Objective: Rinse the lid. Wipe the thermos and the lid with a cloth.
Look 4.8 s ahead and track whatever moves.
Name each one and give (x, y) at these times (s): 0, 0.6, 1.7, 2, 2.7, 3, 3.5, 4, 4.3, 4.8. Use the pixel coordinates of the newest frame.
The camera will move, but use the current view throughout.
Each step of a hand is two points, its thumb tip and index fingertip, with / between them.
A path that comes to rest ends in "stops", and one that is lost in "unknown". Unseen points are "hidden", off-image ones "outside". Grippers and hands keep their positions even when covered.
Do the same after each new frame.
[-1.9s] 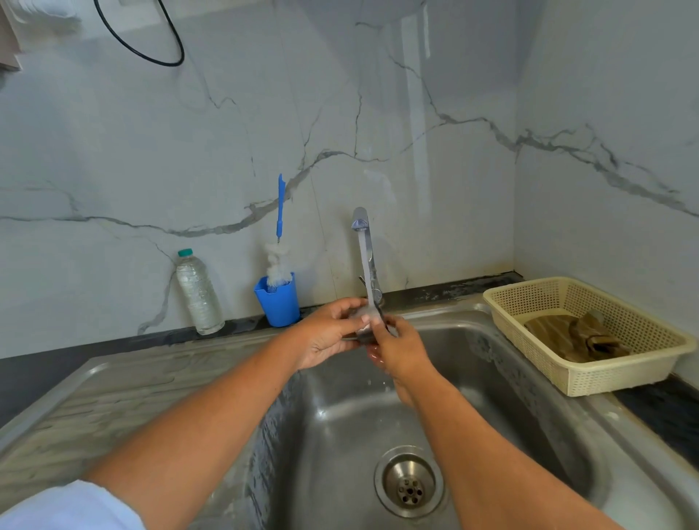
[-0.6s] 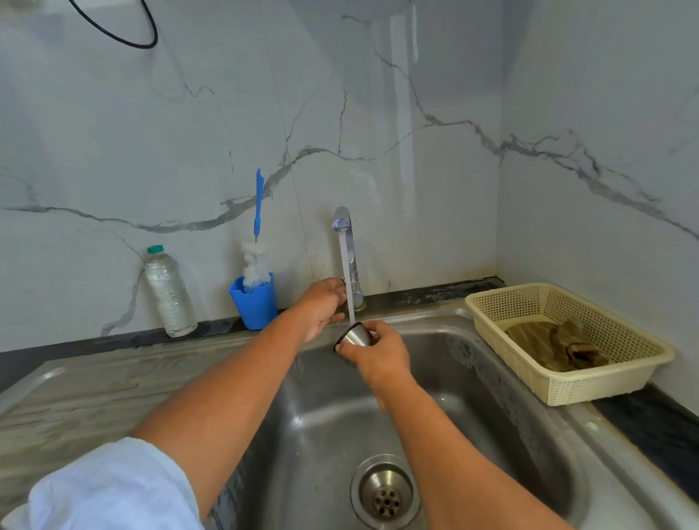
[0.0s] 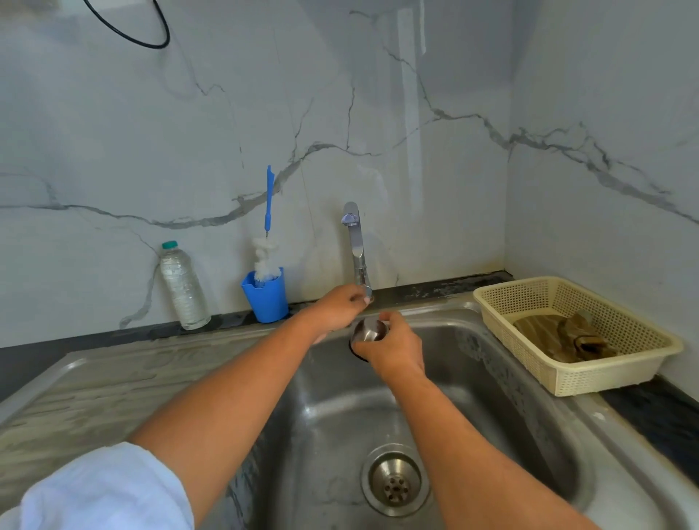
steel cup-shaped lid: (368, 335) (274, 367) outside stops
steel thermos: hidden outside outside outside outside outside (262, 328) (335, 336) (345, 340) (336, 339)
brown striped cloth: (566, 338) (566, 338) (566, 338) (566, 338) (566, 338) (566, 338) (566, 338) (544, 333) (542, 333) (551, 262)
left hand: (369, 298)/(370, 293) (285, 376)/(276, 350) outside/(76, 525) (20, 499)/outside outside outside (304, 325)/(267, 330) (367, 336)/(335, 335) (377, 340)/(344, 334) (364, 334)/(334, 328)
right hand: (355, 340)/(378, 315) (273, 416)/(290, 339) outside/(144, 481) (138, 491)/(130, 505) (124, 497)/(141, 459) (161, 470)/(171, 430) (435, 344)/(423, 335) (539, 347)/(542, 334) (532, 339)/(539, 333) (563, 256)/(552, 253)

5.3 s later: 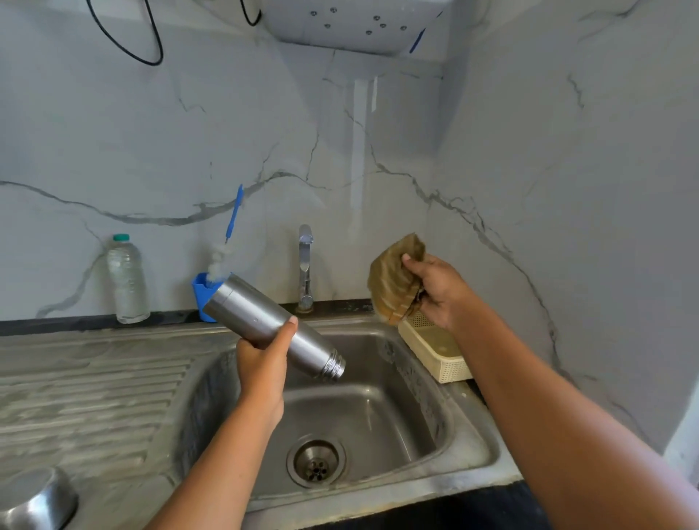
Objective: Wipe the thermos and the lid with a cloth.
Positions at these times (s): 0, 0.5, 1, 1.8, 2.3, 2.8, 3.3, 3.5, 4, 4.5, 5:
steel thermos: (273, 327) (261, 329) (286, 339) (278, 337) (236, 336) (226, 340) (240, 328) (254, 324) (252, 320) (246, 327) (259, 327)
brown striped cloth: (395, 279) (339, 343) (349, 352) (345, 349) (298, 332) (298, 350) (308, 352) (330, 357) (327, 355) (314, 348) (319, 354)
left hand: (294, 319)/(272, 320) (274, 316)/(257, 321) (300, 325)/(282, 324) (290, 322)/(271, 326) (254, 319)/(237, 330) (247, 317)/(228, 331) (257, 318)/(240, 314) (271, 315)/(253, 309) (270, 314)/(252, 306) (264, 315)/(250, 316) (280, 320)/(258, 316)
right hand: (401, 261)/(395, 263) (354, 325)/(336, 329) (333, 333)/(345, 324) (340, 327)/(338, 336) (306, 347)/(292, 340) (298, 364)/(297, 334) (298, 358)/(304, 323) (319, 329)/(305, 346) (320, 332)/(305, 348) (303, 368)/(317, 329) (311, 381)/(316, 346)

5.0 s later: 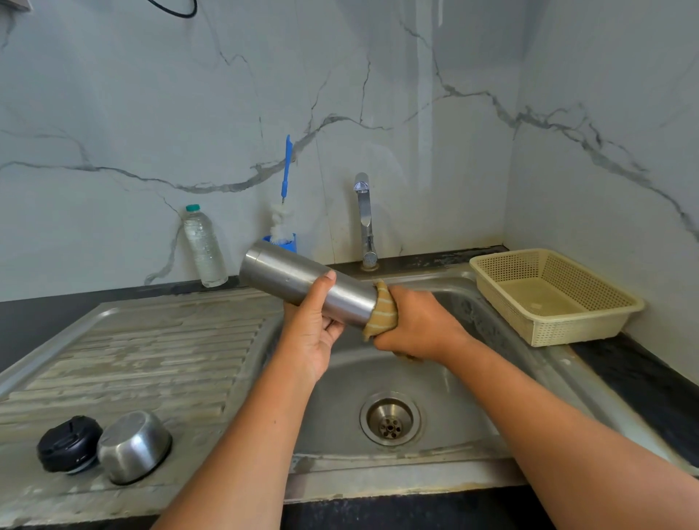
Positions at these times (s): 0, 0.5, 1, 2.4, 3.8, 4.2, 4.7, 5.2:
steel thermos: (316, 286) (322, 277) (306, 296) (279, 303) (297, 286) (283, 289) (292, 284) (303, 279)
brown striped cloth: (382, 314) (400, 339) (373, 297) (338, 299) (403, 313) (379, 325) (387, 337) (403, 327)
left hand: (336, 278)/(317, 275) (344, 276)/(333, 268) (321, 275)/(320, 286) (295, 275)/(292, 293) (320, 275)/(294, 267) (305, 273)/(284, 274) (313, 272)/(291, 269) (329, 275)/(302, 263)
right hand: (375, 342)/(379, 304) (377, 355)/(368, 343) (367, 315)/(381, 283) (365, 315)/(333, 299) (407, 298)/(394, 284) (379, 306)/(356, 292) (395, 317)/(371, 326) (399, 304)/(382, 308)

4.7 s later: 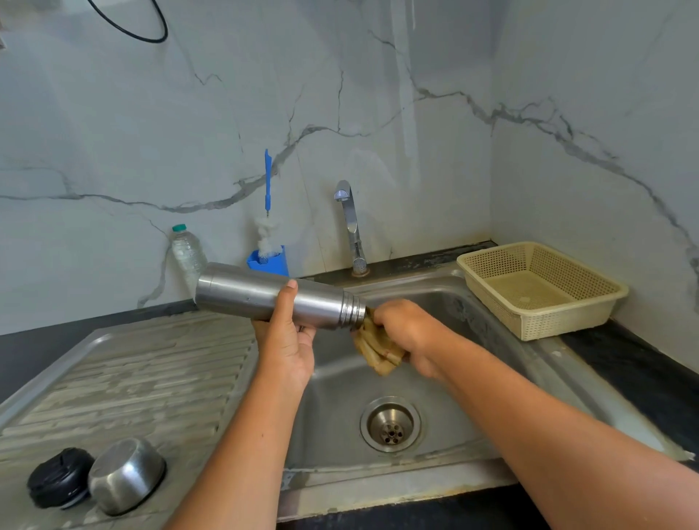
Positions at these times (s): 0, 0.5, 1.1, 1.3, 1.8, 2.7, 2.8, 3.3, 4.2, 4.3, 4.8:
steel thermos: (278, 297) (289, 292) (279, 295) (283, 294) (304, 295) (310, 298) (305, 296) (313, 292) (329, 291) (317, 288) (313, 292)
brown striped cloth: (377, 343) (392, 332) (400, 298) (394, 297) (372, 297) (365, 318) (357, 320) (358, 305) (392, 299) (397, 296) (376, 300)
left hand: (298, 284)/(277, 282) (314, 286)/(287, 276) (301, 285)/(272, 279) (300, 279)/(276, 277) (321, 283)/(298, 274) (334, 288)/(315, 282) (329, 287)/(307, 282) (340, 293)/(326, 285) (328, 288)/(326, 282) (319, 284)/(318, 278) (350, 299)/(323, 280)
right hand: (383, 323)/(361, 333) (386, 309)/(370, 314) (408, 287)/(386, 289) (400, 279)/(395, 274) (376, 273)/(363, 275) (361, 301)/(349, 287) (353, 320)/(345, 286) (339, 326)/(351, 281) (427, 240)/(361, 288) (439, 241)/(363, 280) (418, 242)/(348, 276)

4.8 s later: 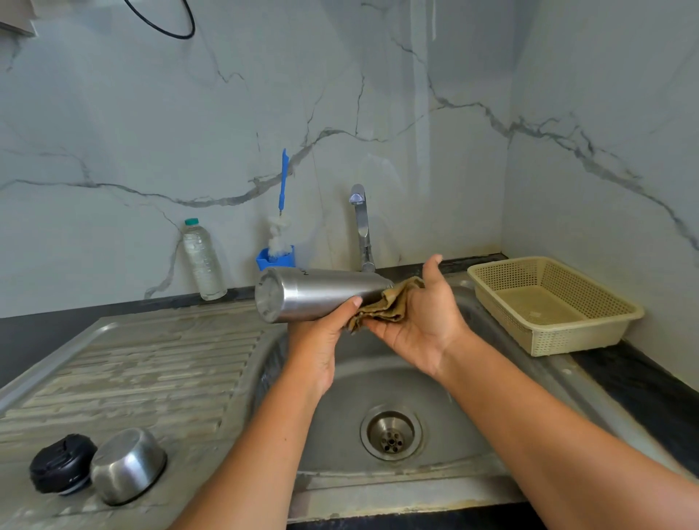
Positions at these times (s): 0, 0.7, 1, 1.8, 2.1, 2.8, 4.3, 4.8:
steel thermos: (323, 294) (343, 295) (349, 293) (362, 296) (394, 285) (397, 277) (407, 274) (409, 295)
brown striped cloth: (387, 305) (385, 298) (409, 304) (410, 316) (424, 308) (426, 286) (417, 305) (369, 271)
left hand: (361, 303)/(333, 282) (371, 313)/(358, 291) (355, 296)/(342, 280) (399, 319)/(373, 287) (395, 322)/(363, 280) (398, 317)/(390, 306) (368, 290)/(361, 288) (340, 291)/(350, 305)
right hand: (432, 250)/(360, 279) (397, 252)/(378, 270) (446, 245)/(375, 293) (404, 268)/(382, 283) (429, 256)/(420, 272) (449, 245)/(401, 257) (462, 260)/(400, 263) (427, 256)/(392, 271)

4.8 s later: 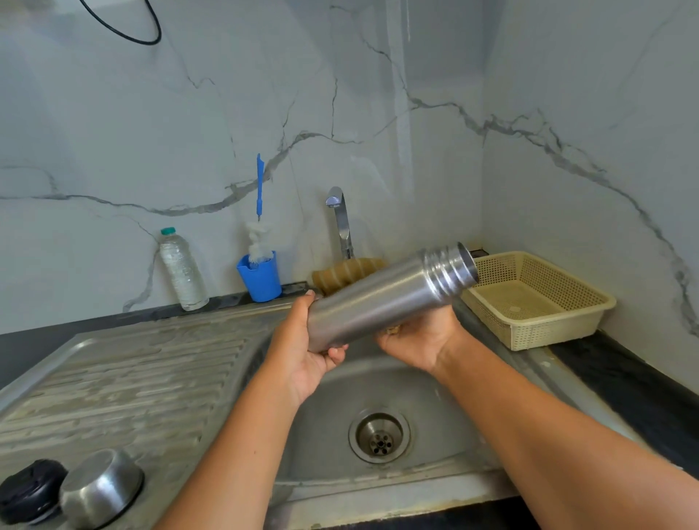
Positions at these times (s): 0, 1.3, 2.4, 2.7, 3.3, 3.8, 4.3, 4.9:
steel thermos: (389, 296) (317, 313) (344, 221) (324, 213) (280, 251) (292, 263) (285, 279) (284, 291)
brown striped cloth: (346, 274) (327, 296) (327, 265) (330, 258) (347, 281) (362, 318) (364, 320) (361, 324)
left hand: (319, 295)/(331, 308) (309, 286)/(314, 293) (290, 280)/(323, 275) (318, 281)/(339, 272) (334, 301)/(327, 273) (350, 326)/(331, 284) (333, 295)/(310, 269) (343, 322)/(325, 295)
right hand: (404, 256)/(370, 273) (325, 298)/(313, 293) (318, 311)/(305, 271) (316, 305)/(312, 261) (343, 272)/(327, 269) (362, 269)/(340, 291) (360, 272)/(340, 289) (378, 282)/(351, 307)

